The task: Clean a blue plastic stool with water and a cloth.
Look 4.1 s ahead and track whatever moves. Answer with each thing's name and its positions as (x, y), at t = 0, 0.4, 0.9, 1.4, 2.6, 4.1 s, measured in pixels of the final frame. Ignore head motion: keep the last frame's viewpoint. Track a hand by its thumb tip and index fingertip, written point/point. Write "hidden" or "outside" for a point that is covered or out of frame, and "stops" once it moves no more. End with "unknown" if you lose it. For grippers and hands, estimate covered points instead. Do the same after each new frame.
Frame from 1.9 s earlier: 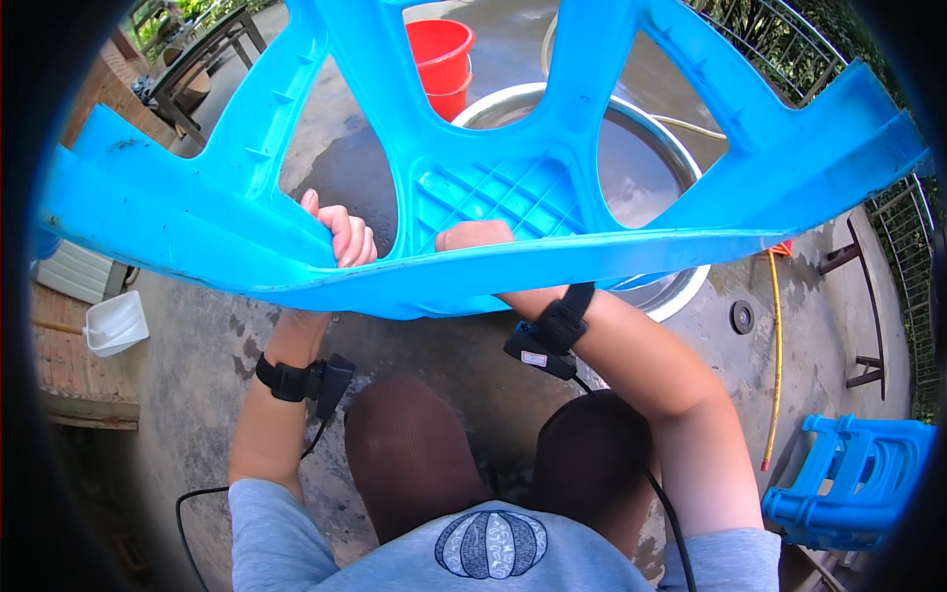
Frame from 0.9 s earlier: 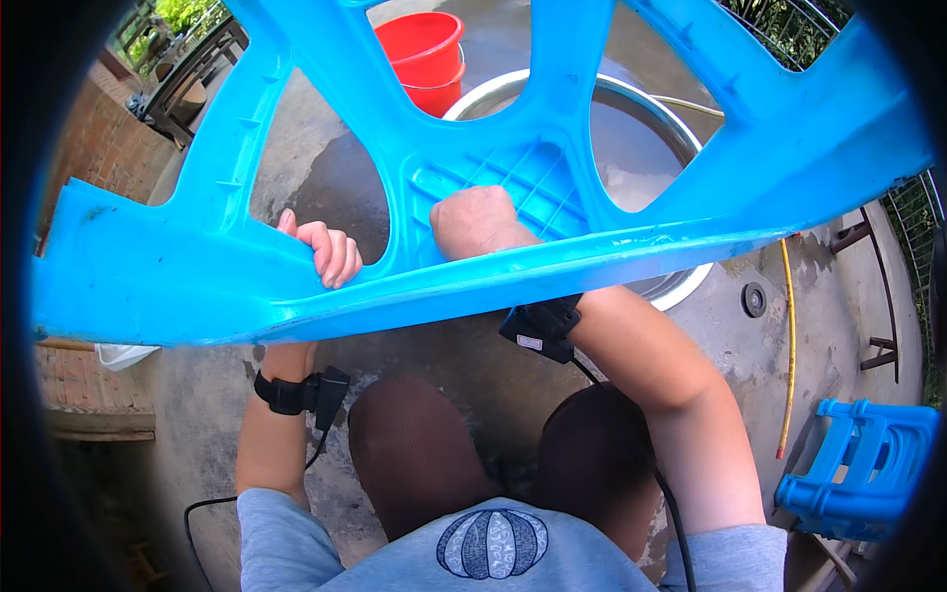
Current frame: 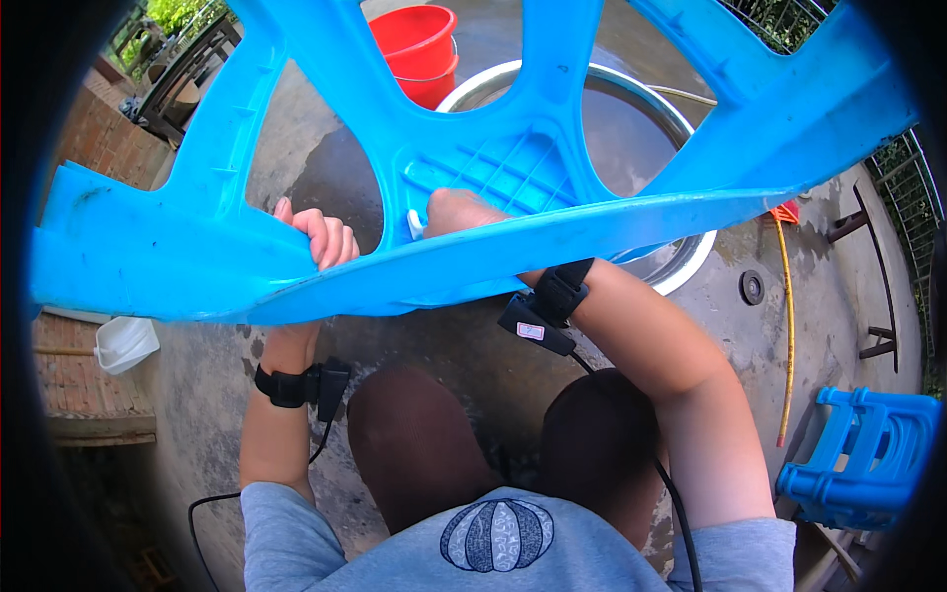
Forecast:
blue plastic stool: (476, 155) (482, 158) (486, 165) (474, 168) (534, 87) (612, 120)
white and blue scrub brush: (416, 225) (411, 220) (406, 239) hidden (550, 249) (752, 239)
left hand: (281, 202)/(308, 258) (280, 200)/(307, 255) (282, 199)/(307, 254) (273, 215)/(296, 272) (359, 80)/(433, 99) (496, 123)/(490, 110)
right hand: (426, 255)/(446, 250) (424, 247)/(443, 252) (416, 266)/(429, 278) (430, 287)/(448, 277) (585, 224)/(583, 228) (748, 270)/(754, 264)

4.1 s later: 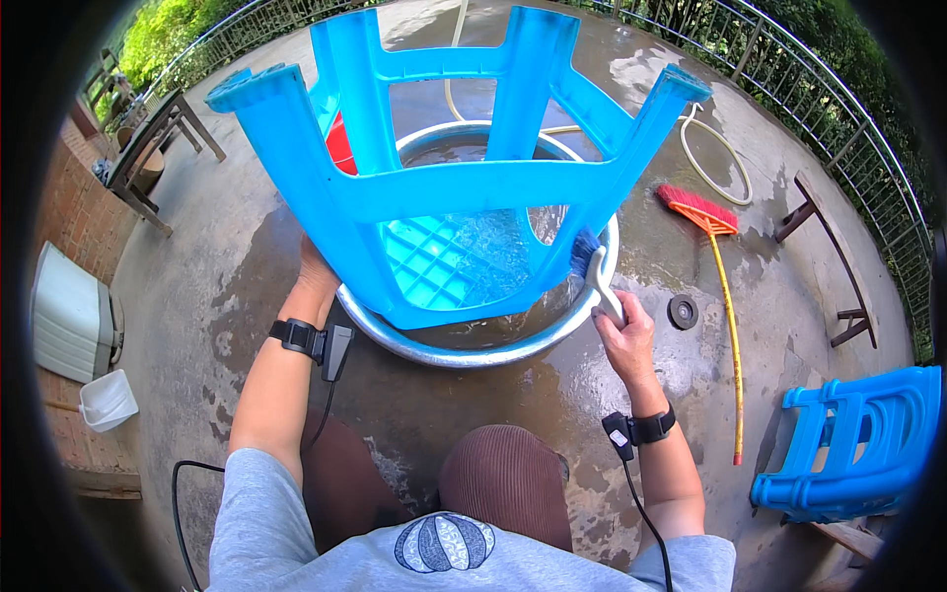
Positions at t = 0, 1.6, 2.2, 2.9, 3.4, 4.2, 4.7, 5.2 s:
blue plastic stool: (451, 192) (342, 188) (403, 179) (391, 242) (310, 212) (355, 165) (442, 188) (488, 204)
white and blue scrub brush: (599, 277) hidden hidden hidden hidden hidden (529, 270) (529, 270)
left hand: (345, 221)/(343, 209) (306, 271)/(313, 284) (305, 200)/(322, 193) (285, 279)/(290, 306) (284, 287)/(288, 304) (267, 193)/(285, 190) (355, 56)/(381, 76) (528, 93)/(469, 95)
right hand: (597, 310)/(607, 302) (442, 135)/(435, 158) (595, 212)/(573, 210) (566, 289)/(551, 291) (423, 167)/(419, 191) (552, 145)/(528, 140) (576, 264)/(539, 268) (549, 301)/(518, 302)

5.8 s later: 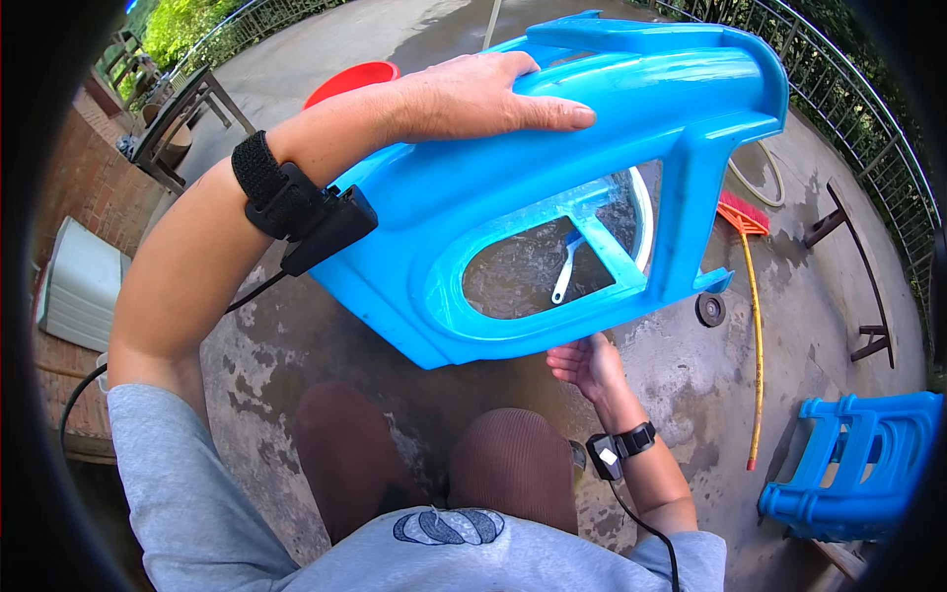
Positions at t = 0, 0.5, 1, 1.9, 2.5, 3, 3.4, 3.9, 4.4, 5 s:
blue plastic stool: (540, 185) (574, 216) (611, 200) (541, 178) (491, 185) (483, 198) (478, 176) (478, 169) (460, 158) (484, 180)
white and blue scrub brush: (567, 268) (567, 268) (567, 268) (567, 268) (567, 268) (567, 268) (567, 268) (555, 285) (532, 295) (556, 282)
left hand: (587, 127)/(538, 81) (534, 238)/(537, 107) (530, 221)/(535, 108) (491, 163)/(498, 88) (332, 199)/(292, 155) (375, 222)/(308, 173) (366, 193)/(317, 146) (362, 189)/(326, 141) (468, 238)/(443, 238) (463, 181)/(428, 191)
right hand: (589, 327)/(564, 340) (489, 253)/(493, 255) (464, 223)/(477, 224) (416, 297)/(440, 301) (427, 312)/(457, 310) (406, 290)/(414, 286) (537, 319)/(558, 313) (517, 318)/(533, 311) (547, 317)/(544, 287) (574, 310)/(581, 286)

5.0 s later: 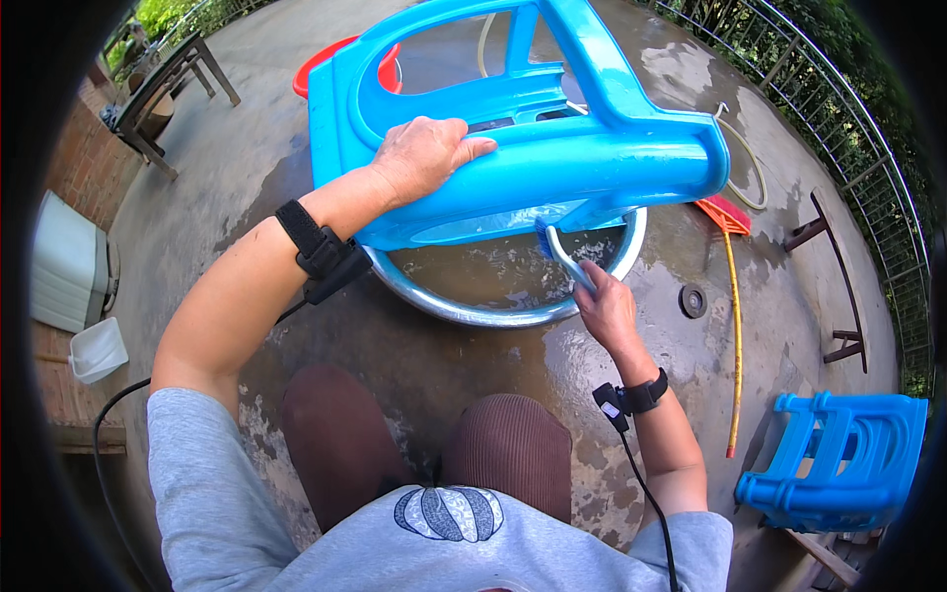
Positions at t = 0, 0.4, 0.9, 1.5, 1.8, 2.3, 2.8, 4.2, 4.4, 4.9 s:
blue plastic stool: (511, 148) (516, 145) (510, 136) (515, 150) (526, 178) (529, 178) (530, 156) (514, 104) (513, 140) (542, 176)
white and blue scrub brush: (565, 258) (547, 243) (526, 227) (504, 210) (547, 211) (470, 201) (471, 217) (571, 178) (612, 183) (588, 228)
left hand: (491, 147)/(448, 155) (499, 162)/(456, 167) (501, 154)/(456, 161) (522, 276)/(493, 272) (531, 307)/(503, 304) (527, 296)/(500, 292) (525, 275)/(497, 272) (421, 138)/(481, 67) (463, 109)/(553, 39) (462, 140)/(532, 78)
right hand: (580, 287)/(586, 264) (480, 228)/(482, 223) (526, 208)/(528, 195) (521, 233)/(523, 228) (531, 236)/(537, 234) (490, 235)/(485, 214) (489, 242)/(492, 230) (584, 218)/(585, 205) (623, 227)/(624, 219) (607, 256)/(609, 252)

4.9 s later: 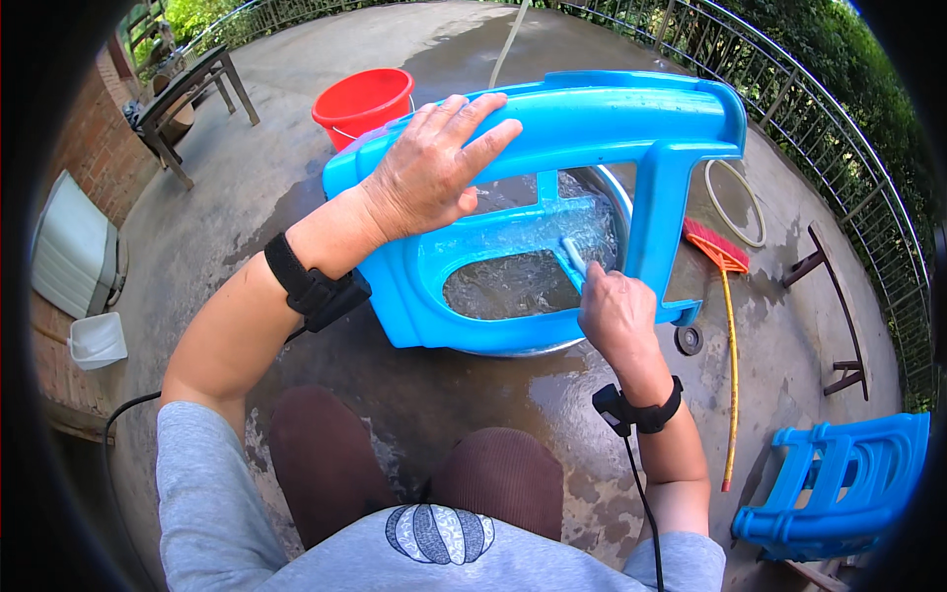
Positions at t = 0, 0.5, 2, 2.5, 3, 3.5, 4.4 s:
blue plastic stool: (525, 207) (503, 171) (516, 153) (529, 157) (526, 160) (522, 152) (492, 157)
left hand: (460, 175)/(517, 122) (443, 178)/(496, 135) (452, 167)/(501, 122) (453, 167)/(507, 130) (456, 167)/(502, 139) (453, 164)/(497, 138) (439, 164)/(482, 136)
right hand: (590, 284)/(592, 280) (451, 243)/(447, 250) (526, 238)/(528, 238) (460, 222)/(457, 223) (486, 204)/(484, 200) (483, 202)/(481, 205) (440, 241)/(438, 242)

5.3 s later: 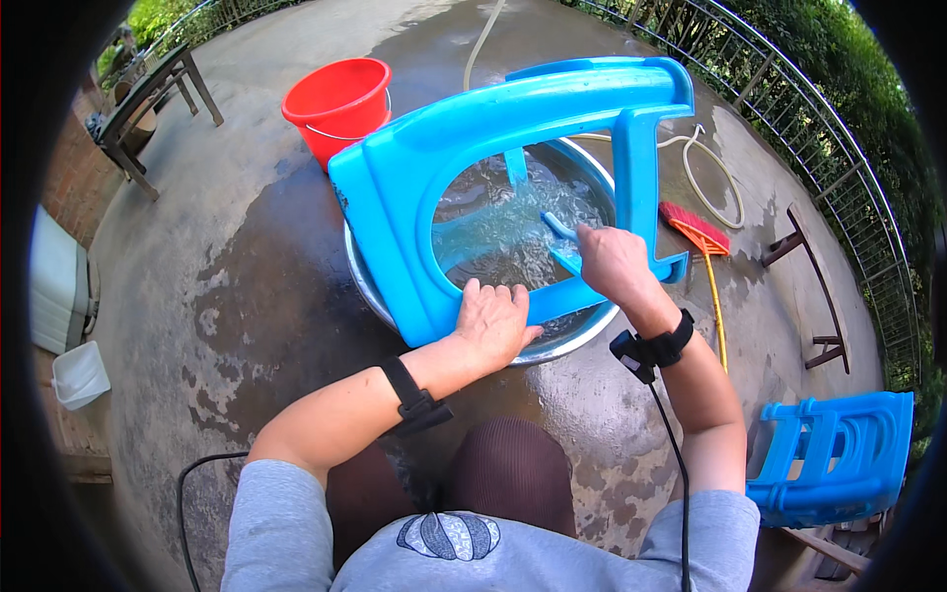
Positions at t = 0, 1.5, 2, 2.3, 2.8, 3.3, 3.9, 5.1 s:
blue plastic stool: (511, 200) (541, 188) (458, 205) (402, 224) (355, 248) (358, 252) (352, 259) (362, 265)
white and blue scrub brush: (561, 228) (644, 302) (537, 280) (534, 273) (526, 267) (517, 243) (521, 271) (534, 223)
left hand: (529, 327)/(513, 298) (429, 123)/(399, 148) (365, 141)/(332, 175) (331, 164)/(314, 183) (296, 166)/(309, 146) (296, 172)/(311, 146) (291, 180)/(308, 145) (295, 206)/(307, 152)
right hand: (588, 251)/(584, 243) (659, 346)/(665, 325) (591, 258)/(582, 251) (568, 241)/(560, 232) (560, 239)/(552, 228) (567, 242)/(558, 230) (545, 239)/(536, 226) (555, 238)/(545, 223)

